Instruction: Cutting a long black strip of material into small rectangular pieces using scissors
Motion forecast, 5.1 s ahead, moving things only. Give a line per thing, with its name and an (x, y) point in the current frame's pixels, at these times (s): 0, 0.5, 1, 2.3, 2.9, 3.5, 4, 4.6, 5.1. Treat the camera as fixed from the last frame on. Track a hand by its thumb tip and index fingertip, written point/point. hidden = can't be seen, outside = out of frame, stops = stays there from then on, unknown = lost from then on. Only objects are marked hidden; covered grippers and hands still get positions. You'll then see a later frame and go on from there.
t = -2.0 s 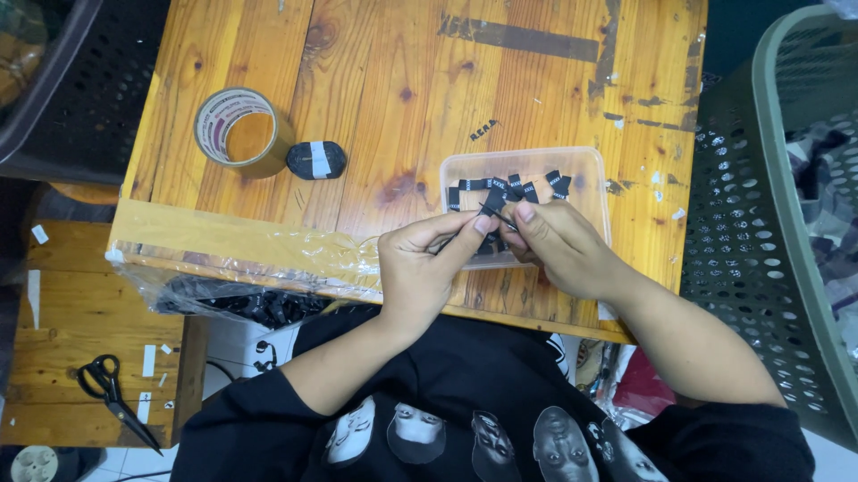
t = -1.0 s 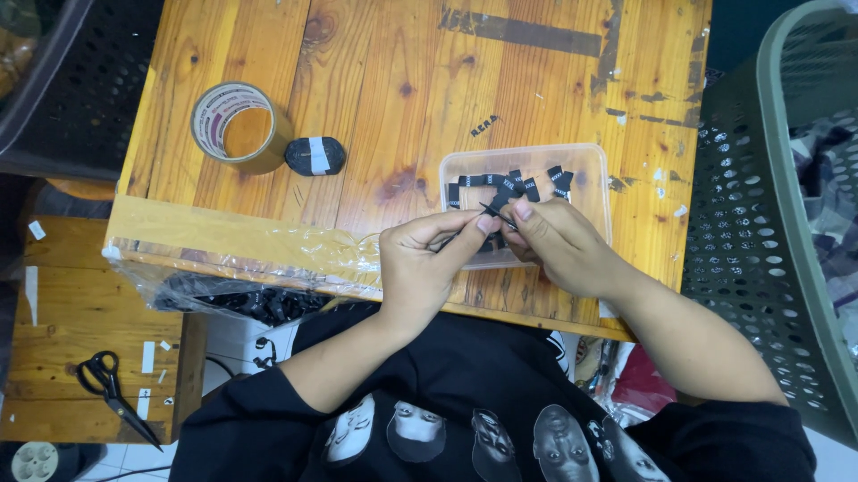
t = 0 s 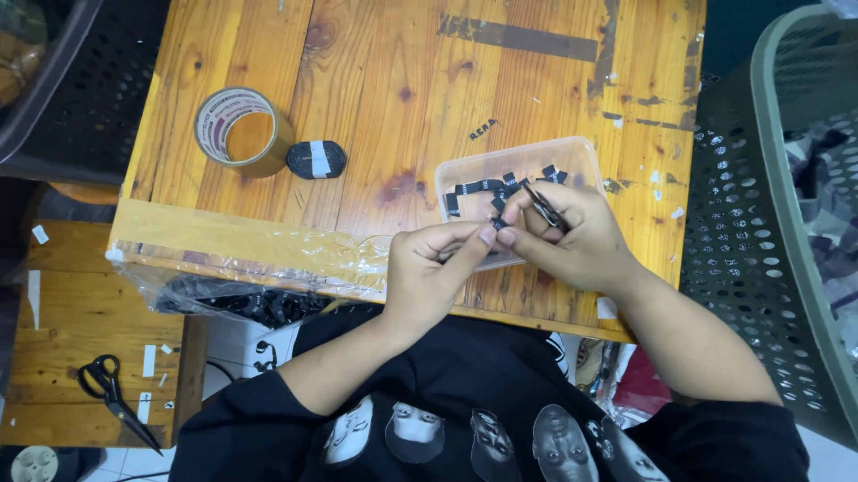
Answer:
small black thread snips: (544, 209) (542, 189) (506, 221) (503, 219) (714, 95) (609, 130) (549, 140) (560, 128) (576, 173)
long black label strip: (497, 226) (494, 216) (476, 202) (488, 209) (474, 212) (460, 221) (329, 227) hidden hidden
clear plastic container: (520, 202) (520, 202) (520, 202) (520, 202) (520, 202) (513, 204) (430, 183) (444, 185) (485, 220)
roll of brown packing tape: (244, 131) (244, 131) (244, 131) (244, 131) (244, 131) (244, 131) (244, 131) (228, 125) (474, 184)
left hand: (497, 234)/(507, 226) (485, 229)/(492, 220) (474, 216)/(477, 201) (488, 225)/(489, 212) (473, 219)/(481, 209) (467, 222)/(466, 216) (354, 206)/(353, 201) (241, 165)/(227, 157) (447, 230)/(459, 231)
right hand: (501, 232)/(503, 220) (533, 196)/(518, 205) (519, 202)/(504, 249) (513, 197)/(524, 259) (694, 89)/(673, 130) (569, 157)/(597, 154) (508, 146)/(538, 157) (557, 121)/(545, 146) (506, 183)/(564, 193)

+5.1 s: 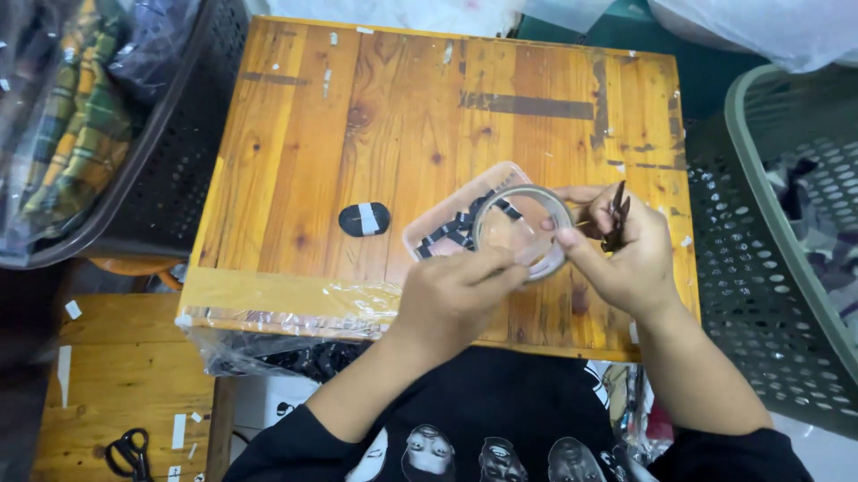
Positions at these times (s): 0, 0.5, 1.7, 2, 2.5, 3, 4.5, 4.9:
small black thread snips: (617, 218) (675, 169) (595, 328) (605, 322) (621, 326) (633, 318) (540, 341) (539, 341)
long black label strip: hidden hidden (520, 325) (519, 323) (528, 316) (534, 331) (515, 305) (516, 305)
roll of brown packing tape: (523, 233) (606, 188) (611, 209) stops
left hand: (510, 274)/(523, 274) (447, 265)/(411, 222) (504, 319)/(528, 311) (505, 324)/(527, 319) (509, 311)/(522, 296) (537, 338)/(537, 333) (519, 311)/(524, 303) (520, 307)/(525, 301)
right hand: (557, 231)/(606, 235) (649, 178)/(660, 195) (529, 338)/(576, 350) (537, 323)/(581, 343) (541, 314)/(593, 339) (562, 323)/(613, 334) (546, 325)/(528, 356) (544, 323)/(528, 353)

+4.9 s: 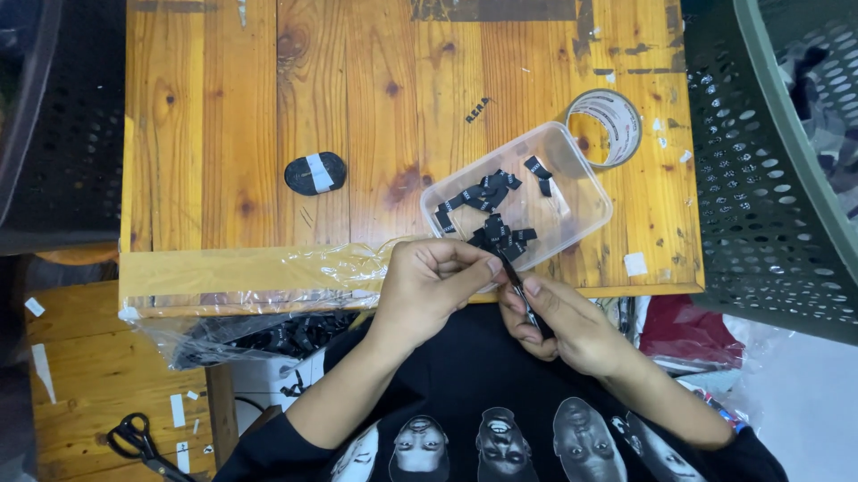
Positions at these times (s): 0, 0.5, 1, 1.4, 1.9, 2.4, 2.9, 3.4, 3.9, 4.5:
small black thread snips: (523, 297) (523, 298) (525, 301) (522, 297) (523, 294) (564, 285) (584, 261) (570, 276) (524, 307) (523, 303)
long black label strip: (493, 261) (495, 262) (507, 268) (502, 264) (495, 261) (512, 297) (518, 283) (508, 270) stops
left hand: (498, 263)/(503, 256) (498, 265)/(506, 257) (501, 272)/(507, 269) (502, 269)/(506, 267) (501, 265)/(506, 263) (505, 306)/(511, 298) (501, 303)/(507, 287) (496, 287)/(502, 277) stops
right hand: (527, 277)/(511, 312) (529, 277)/(515, 315) (529, 283)/(515, 320) (527, 281)/(515, 319) (531, 281)/(517, 317) (513, 302)/(517, 286) (544, 278)/(538, 270) (615, 277)/(541, 279) (535, 290)/(513, 327) (529, 285)/(520, 329)

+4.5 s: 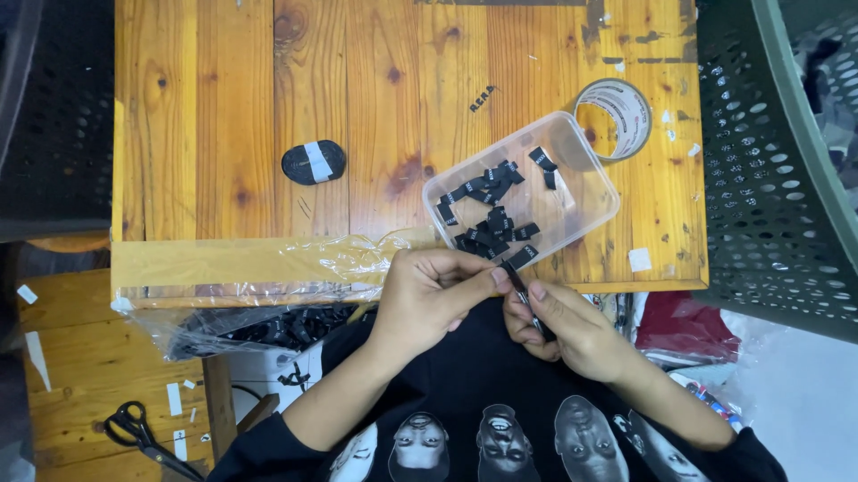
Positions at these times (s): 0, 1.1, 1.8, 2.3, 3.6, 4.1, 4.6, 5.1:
small black thread snips: (526, 299) (519, 292) (518, 293) (568, 292) (523, 302) (519, 297) stops
long black label strip: (511, 264) (503, 263) (500, 266) (514, 306) (505, 264) stops
left hand: (498, 278)/(503, 267) (498, 274)/(503, 266) (495, 274)/(503, 274) (500, 303)/(509, 301) (491, 276)/(502, 269) (495, 281)/(506, 273) (499, 277)/(510, 272) (500, 276)/(511, 274)
right hand: (532, 280)/(522, 325) (529, 281)/(521, 324) (526, 282)/(521, 324) (513, 328)/(520, 293) (536, 289)/(505, 326) (531, 284)/(514, 328) (531, 285)/(520, 327) (532, 285)/(524, 328)

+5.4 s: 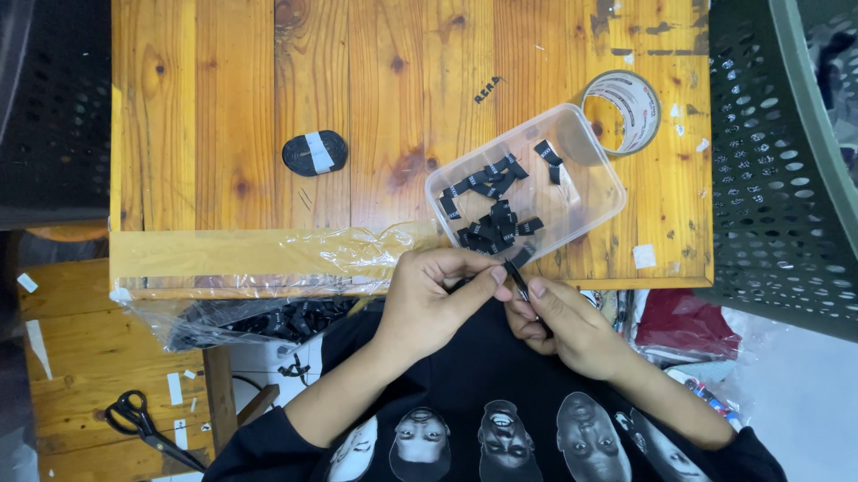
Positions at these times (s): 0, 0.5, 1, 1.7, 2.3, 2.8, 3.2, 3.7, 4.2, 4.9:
small black thread snips: (523, 289) (520, 284) (577, 287) (607, 273) (538, 302) (526, 289) stops
long black label strip: (508, 265) (507, 264) (486, 285) (521, 290) (499, 256) (518, 268) stops
left hand: (503, 271)/(514, 269) (501, 269)/(512, 273) (493, 287)/(508, 286) (508, 299)/(517, 294) (487, 270)/(489, 259) (506, 277)/(509, 266) (509, 277)/(515, 266) stops
right hand: (533, 280)/(524, 323) (533, 277)/(527, 323) (532, 304)/(526, 291) (553, 280)/(546, 279) (550, 291)/(515, 322) (541, 276)/(525, 324) stops

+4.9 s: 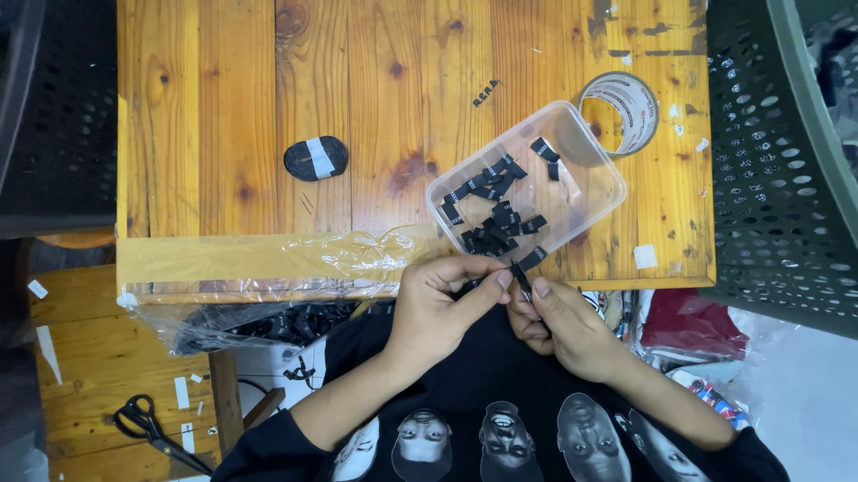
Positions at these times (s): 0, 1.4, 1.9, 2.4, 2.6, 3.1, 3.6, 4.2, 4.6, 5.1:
small black thread snips: (524, 284) (525, 282) (587, 281) (582, 282) (538, 297) (526, 296) (524, 291) stops
long black label strip: (516, 268) (501, 270) (523, 296) (508, 267) (508, 262) (512, 264) stops
left hand: (507, 279)/(514, 268) (503, 274)/(508, 269) (519, 298)/(531, 296) (497, 283)/(499, 271) (492, 278)/(497, 267) (499, 275)/(504, 267) stops
right hand: (538, 277)/(530, 326) (541, 272)/(524, 320) (542, 283)/(534, 282) (581, 270)/(547, 279) (553, 299)/(518, 321) (538, 284)/(516, 326) (535, 282)/(520, 325) stops

